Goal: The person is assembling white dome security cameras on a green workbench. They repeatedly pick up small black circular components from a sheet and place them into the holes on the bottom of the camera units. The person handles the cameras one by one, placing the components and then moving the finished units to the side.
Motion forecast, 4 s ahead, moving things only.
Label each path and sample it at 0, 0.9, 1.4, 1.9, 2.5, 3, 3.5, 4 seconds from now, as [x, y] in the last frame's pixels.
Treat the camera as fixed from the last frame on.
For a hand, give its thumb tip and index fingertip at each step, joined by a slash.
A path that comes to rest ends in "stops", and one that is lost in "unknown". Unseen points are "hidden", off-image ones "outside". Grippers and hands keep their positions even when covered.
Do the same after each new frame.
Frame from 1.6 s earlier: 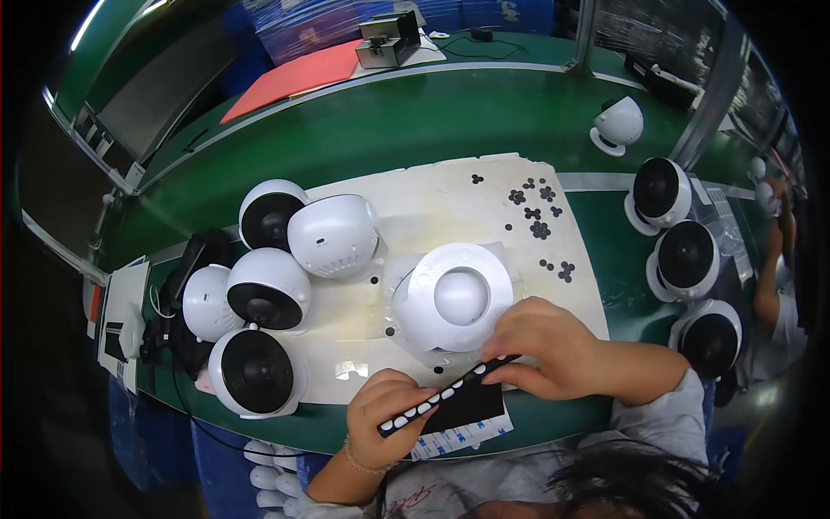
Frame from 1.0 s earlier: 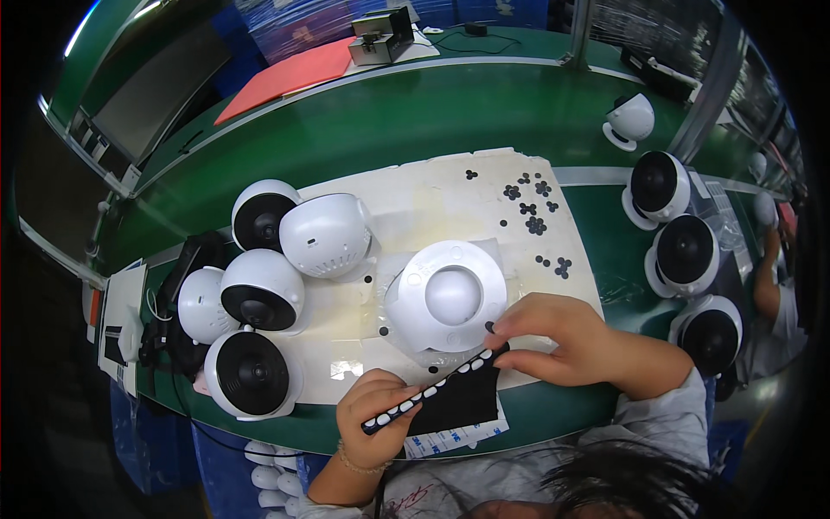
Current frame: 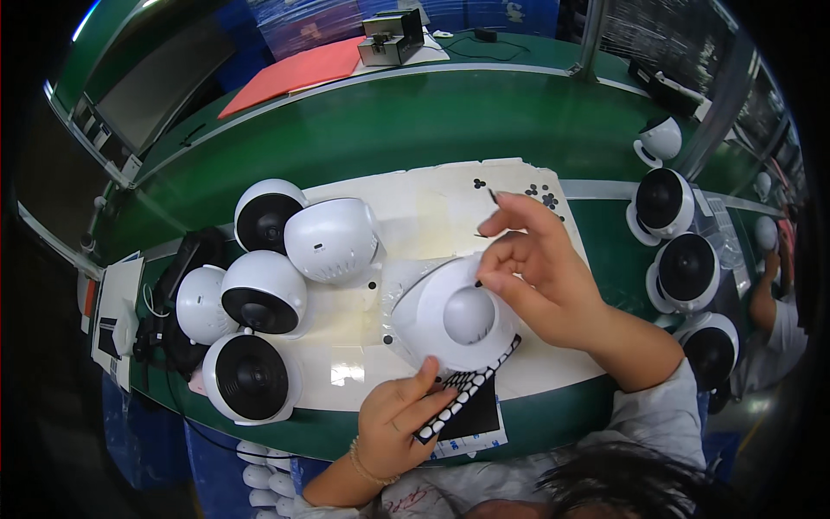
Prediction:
white dome camera: [455, 314] [452, 314] [450, 314] [430, 316] [426, 322] [434, 318] [452, 320] [463, 316]
right hand: [496, 285]/[493, 203] [493, 284]/[495, 188] [491, 292]/[483, 248] [451, 316]/[437, 259] [490, 361]/[487, 354] [484, 369]/[482, 359] [492, 390]/[488, 379] [513, 338]/[514, 328]

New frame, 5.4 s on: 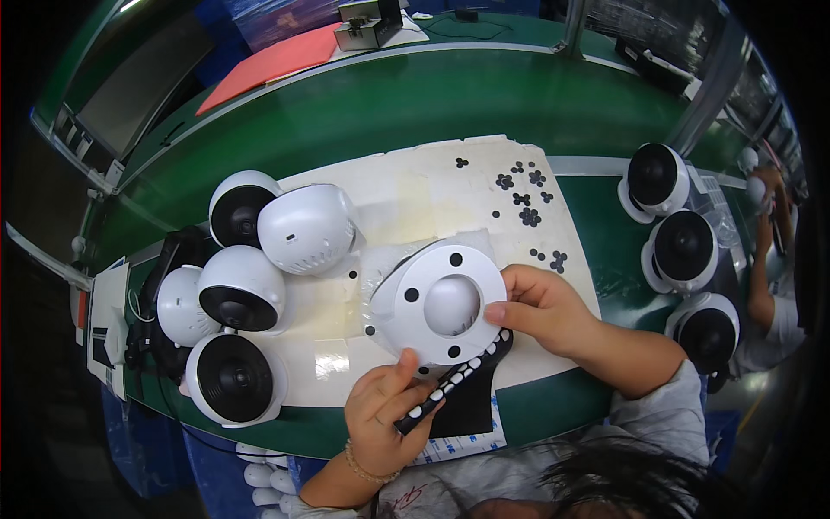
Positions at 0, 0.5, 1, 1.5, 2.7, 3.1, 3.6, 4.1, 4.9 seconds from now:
black adhesive pad sheet: [463, 392] [467, 388] [466, 393] [462, 401] [440, 402] [435, 412] [443, 429] [442, 427] [471, 384]
white dome camera: [440, 304] [541, 89] [604, 97] stops
white dome camera: [655, 180] [655, 180] [660, 181] [482, 278] [436, 298] [436, 298] [436, 298] [436, 298] [437, 308]
right hand: [498, 309]/[486, 298] [531, 136]/[536, 135] [602, 208]/[627, 192] [511, 224]/[487, 193] [468, 420]/[436, 417] [469, 412]/[436, 409] [447, 431]/[415, 426] [458, 445]/[428, 458] [492, 264]/[493, 175]

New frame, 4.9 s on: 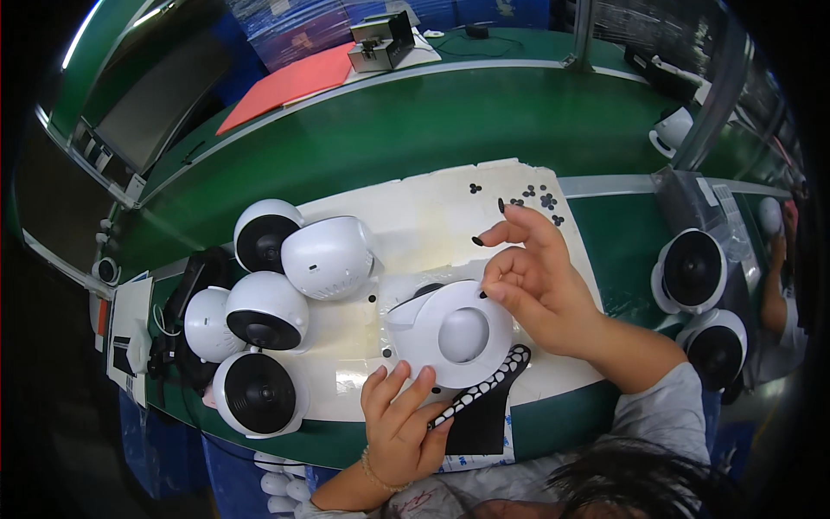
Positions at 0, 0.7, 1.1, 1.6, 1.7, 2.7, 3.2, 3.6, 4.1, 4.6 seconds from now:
black adhesive pad sheet: [481, 402] [484, 403] [480, 405] [478, 412] [478, 415] [474, 422] [473, 426] [473, 423] [482, 414] [481, 414]
left hand: [445, 416]/[444, 400] [446, 422]/[445, 406] [447, 419]/[445, 404] [448, 420]/[450, 404] [449, 421]/[451, 404] [454, 411]/[439, 393] [455, 408]/[438, 403] [455, 409]/[430, 409] stops
right hand: [501, 293]/[501, 209] [496, 304]/[500, 234] [500, 312]/[485, 286] [460, 319]/[442, 275] [469, 326]/[439, 307] [470, 377]/[474, 366] [480, 409]/[476, 386] [494, 411]/[489, 413] [506, 355]/[502, 347] [517, 346]/[511, 320]

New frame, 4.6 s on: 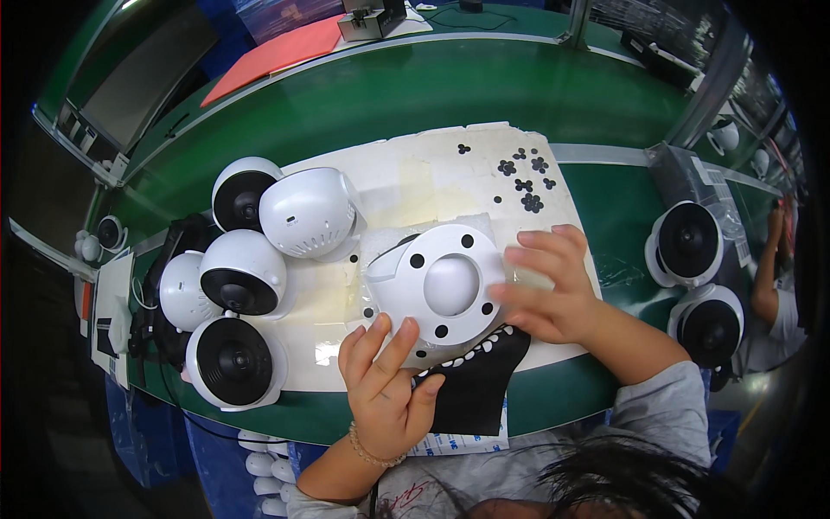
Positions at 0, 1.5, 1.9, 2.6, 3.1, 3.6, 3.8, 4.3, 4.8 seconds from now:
black adhesive pad sheet: [471, 383] [490, 388] [476, 393] [450, 386] [448, 389] [441, 393] [444, 389] [456, 374] [450, 389]
white dome camera: [437, 285] [569, 89] stops
white dome camera: [309, 213] [354, 166] [434, 278] [433, 280] [433, 280] [433, 280] [433, 280] [433, 283] [432, 289]
left hand: [438, 376]/[413, 377] [451, 419]/[491, 390] [441, 420]/[464, 388] [423, 393]/[422, 369] [422, 393]/[424, 373] [427, 393]/[425, 375] [427, 391]/[425, 373] [423, 388]/[429, 363] [423, 400]/[433, 371]
right hand: [509, 308]/[503, 277] [382, 187]/[386, 166] [487, 241]/[474, 213] [500, 369]/[483, 323] [499, 366]/[482, 349] [484, 388]/[463, 381] [488, 389]/[468, 381] [489, 272]/[490, 186] [477, 246]/[460, 164]

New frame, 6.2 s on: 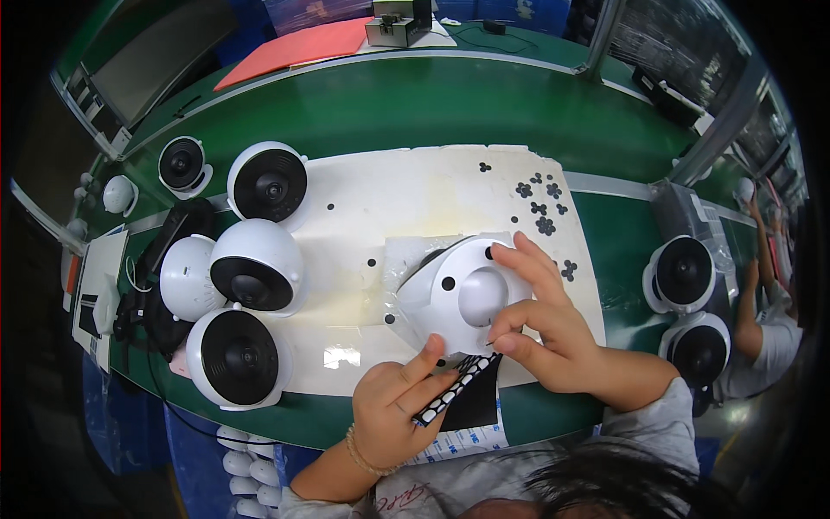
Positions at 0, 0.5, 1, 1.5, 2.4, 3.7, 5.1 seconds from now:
white dome camera: [463, 296] [465, 297] [469, 293] [475, 292] [483, 290] [480, 289] [670, 134]
left hand: [442, 395]/[450, 374] [447, 389]/[449, 376] [445, 388]/[446, 376] [444, 389]/[443, 377] [439, 389]/[437, 377] [441, 391]/[441, 376] [450, 410]/[454, 382]
right hand: [499, 344]/[496, 340] [492, 352]/[487, 340] [486, 383]/[490, 374] [488, 384]/[497, 372] [525, 317]/[524, 308] [499, 348]/[477, 341] [402, 171]/[400, 154]

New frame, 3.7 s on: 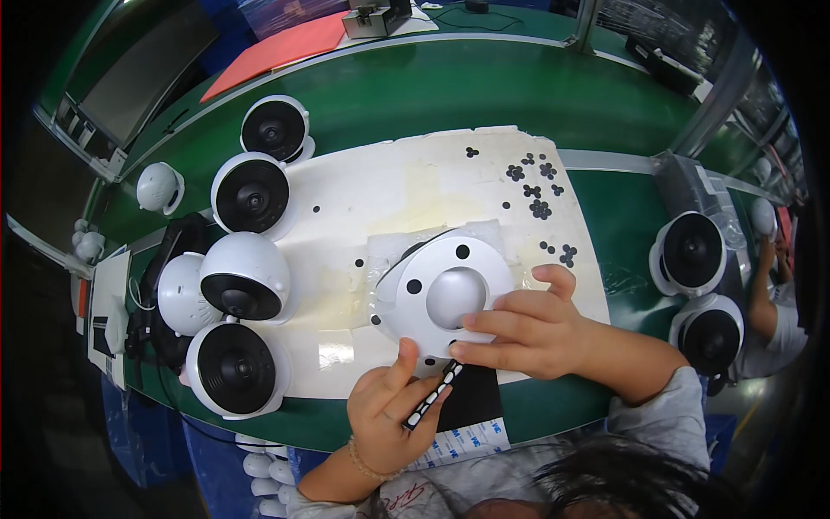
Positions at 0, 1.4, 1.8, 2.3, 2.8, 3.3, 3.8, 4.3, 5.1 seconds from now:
black adhesive pad sheet: [455, 396] [462, 384] [480, 390] [451, 395] [443, 402] [444, 396] [447, 392] [446, 379] [456, 387]
white dome camera: [444, 297] [664, 100] stops
white dome camera: [276, 131] [276, 131] [372, 97] [436, 283] [446, 278] [446, 278] [446, 278] [446, 278] [453, 292]
left hand: [435, 390]/[432, 377] [445, 410]/[445, 382] [440, 417]/[461, 385] [432, 400]/[425, 384] [427, 400]/[416, 386] [423, 396]/[406, 386] [427, 397]/[406, 390] [426, 390]/[412, 377] [422, 408]/[432, 383]
right hand: [489, 347]/[464, 341] [387, 163]/[385, 146] [404, 102]/[404, 82] [471, 247]/[457, 205] [503, 372]/[488, 356] [522, 364]/[512, 355] [508, 365]/[508, 336] [548, 337]/[580, 259] [501, 257]/[512, 145]

